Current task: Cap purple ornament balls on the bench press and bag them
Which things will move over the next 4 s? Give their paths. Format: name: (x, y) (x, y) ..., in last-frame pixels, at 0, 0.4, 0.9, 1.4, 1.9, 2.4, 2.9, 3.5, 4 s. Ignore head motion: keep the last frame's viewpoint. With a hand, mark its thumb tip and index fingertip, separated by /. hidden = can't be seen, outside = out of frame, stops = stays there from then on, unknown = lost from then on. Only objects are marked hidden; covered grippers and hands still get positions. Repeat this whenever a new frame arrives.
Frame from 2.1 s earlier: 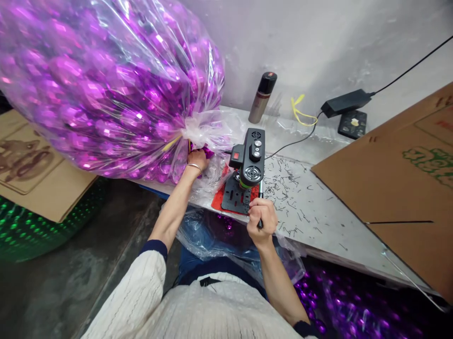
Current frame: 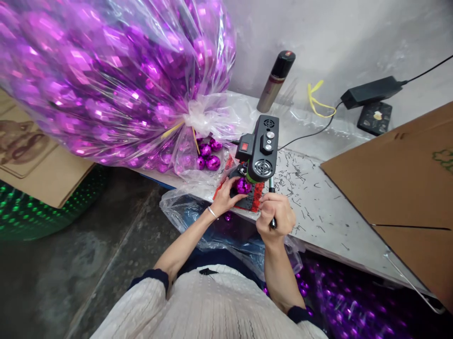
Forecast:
purple ornament ball: (243, 186) (243, 187) (242, 187) (242, 187) (243, 184) (231, 224) hidden hidden hidden
purple ornament ball: (213, 163) (213, 163) (213, 163) (213, 163) (213, 163) (213, 163) (214, 157) (214, 158) (230, 182)
black-handled press lever: (273, 217) (272, 217) (263, 217) (263, 218) (261, 215) (270, 216) stops
left hand: (247, 197)/(240, 179) (246, 197)/(240, 179) (246, 197)/(240, 179) (246, 196)/(239, 179) (246, 194)/(239, 177) (234, 235)/(231, 213) (218, 163)/(218, 152) (217, 155)/(213, 152) (234, 183)/(229, 174)
right hand: (264, 204)/(257, 209) (264, 204)/(256, 209) (258, 208)/(252, 210) (258, 211)/(251, 212) (258, 209)/(251, 212) (265, 203)/(256, 211) stops

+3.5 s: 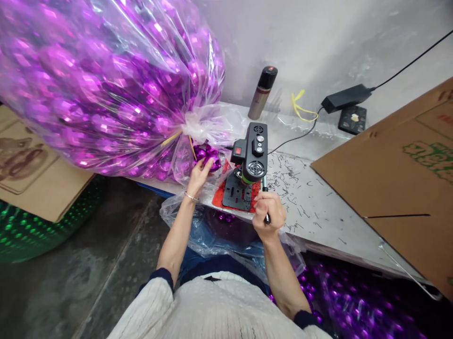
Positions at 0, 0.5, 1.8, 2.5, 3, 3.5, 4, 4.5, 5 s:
purple ornament ball: (212, 163) (229, 185) (240, 190) (241, 189) (241, 190) (235, 215) hidden hidden hidden
purple ornament ball: hidden hidden hidden hidden hidden (207, 150) (215, 166) (223, 184) (238, 189)
left hand: (214, 161)/(211, 158) (232, 186)/(227, 178) (246, 198)/(239, 181) (246, 198)/(240, 182) (246, 197)/(239, 180) (235, 228)/(235, 208) (218, 153)/(214, 146) (228, 188)/(221, 176) (244, 198)/(236, 182)
right hand: (260, 200)/(255, 209) (261, 201)/(255, 209) (259, 205)/(252, 209) (257, 209)/(250, 212) (257, 207)/(249, 211) (262, 202)/(253, 209) (261, 203)/(252, 211) (267, 196)/(258, 205) (266, 197)/(257, 204)

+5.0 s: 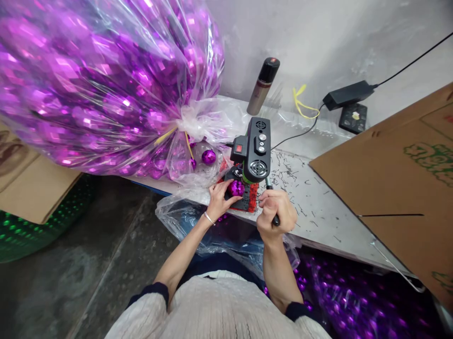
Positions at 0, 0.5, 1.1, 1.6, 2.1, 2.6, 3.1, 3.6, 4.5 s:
purple ornament ball: (236, 189) (239, 188) (240, 188) (239, 188) (235, 200) (215, 243) hidden hidden hidden
purple ornament ball: (209, 156) (209, 156) (209, 156) (209, 156) (209, 156) (207, 157) (212, 173) (235, 189) (239, 188)
black-handled press lever: (274, 215) (264, 217) (260, 217) (259, 216) (274, 211) (265, 216) stops
left hand: (241, 197)/(234, 181) (243, 197)/(236, 180) (244, 197)/(237, 180) (243, 196)/(236, 179) (240, 208)/(235, 188) (219, 163)/(213, 152) (216, 170)/(209, 162) (241, 197)/(234, 179) (245, 196)/(237, 178)
right hand: (266, 200)/(257, 207) (258, 207)/(251, 210) (255, 212)/(247, 211) (254, 211)/(247, 212) (267, 198)/(257, 207) (261, 203)/(252, 213) stops

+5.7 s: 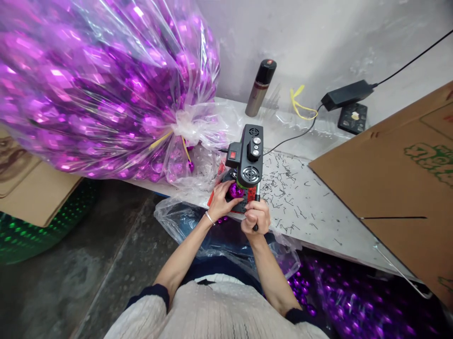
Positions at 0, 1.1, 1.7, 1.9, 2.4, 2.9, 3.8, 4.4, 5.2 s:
purple ornament ball: hidden hidden (208, 161) (209, 172) (227, 187) (234, 190) (237, 191) (237, 191) (232, 220)
left hand: (243, 199)/(235, 182) (196, 160)/(199, 157) (213, 161)/(207, 154) (205, 168)/(209, 165) (232, 191)/(224, 180) (240, 198)/(233, 180) (243, 199)/(236, 182) (243, 200)/(237, 182) (234, 223)/(231, 198)

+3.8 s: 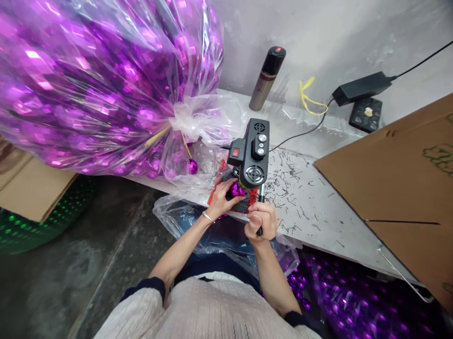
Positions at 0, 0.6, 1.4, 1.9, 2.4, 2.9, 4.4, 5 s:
purple ornament ball: (238, 189) (238, 189) (233, 220) hidden hidden hidden hidden hidden
purple ornament ball: (192, 167) (192, 167) (192, 167) (204, 175) (216, 183) (217, 187) (237, 189) (237, 190)
left hand: (244, 198)/(238, 180) (244, 199)/(238, 180) (234, 223)/(231, 197) (195, 165)/(199, 163) (220, 186)/(216, 172) (210, 186)/(218, 182) (241, 197)/(236, 180) (242, 198)/(236, 180)

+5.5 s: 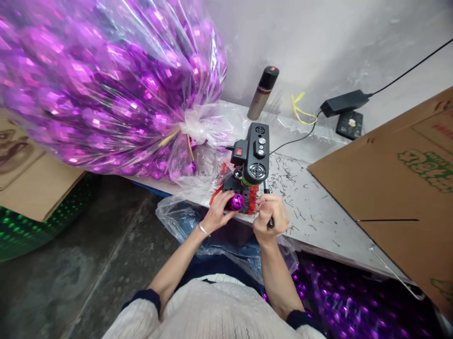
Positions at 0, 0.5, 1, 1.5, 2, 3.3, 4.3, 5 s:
purple ornament ball: (191, 168) (184, 157) (212, 175) (233, 191) (238, 192) (239, 190) (219, 235) hidden
purple ornament ball: hidden hidden hidden hidden hidden hidden (190, 142) (207, 170)
black-handled press lever: (270, 217) (263, 219) (265, 218) (269, 217) (268, 218) (260, 218) (266, 217) (266, 218)
left hand: (239, 214)/(235, 194) (191, 165)/(194, 162) (212, 176)/(215, 166) (236, 198)/(229, 182) (240, 203)/(238, 184) (243, 198)/(238, 182) (203, 173)/(203, 162) (211, 172)/(209, 162)
right hand: (262, 205)/(255, 211) (258, 207)/(251, 214) (259, 207)/(252, 213) (262, 205)/(255, 212) (261, 206)/(254, 212) (256, 214)/(248, 214) (259, 206)/(252, 213) (261, 205)/(253, 214)

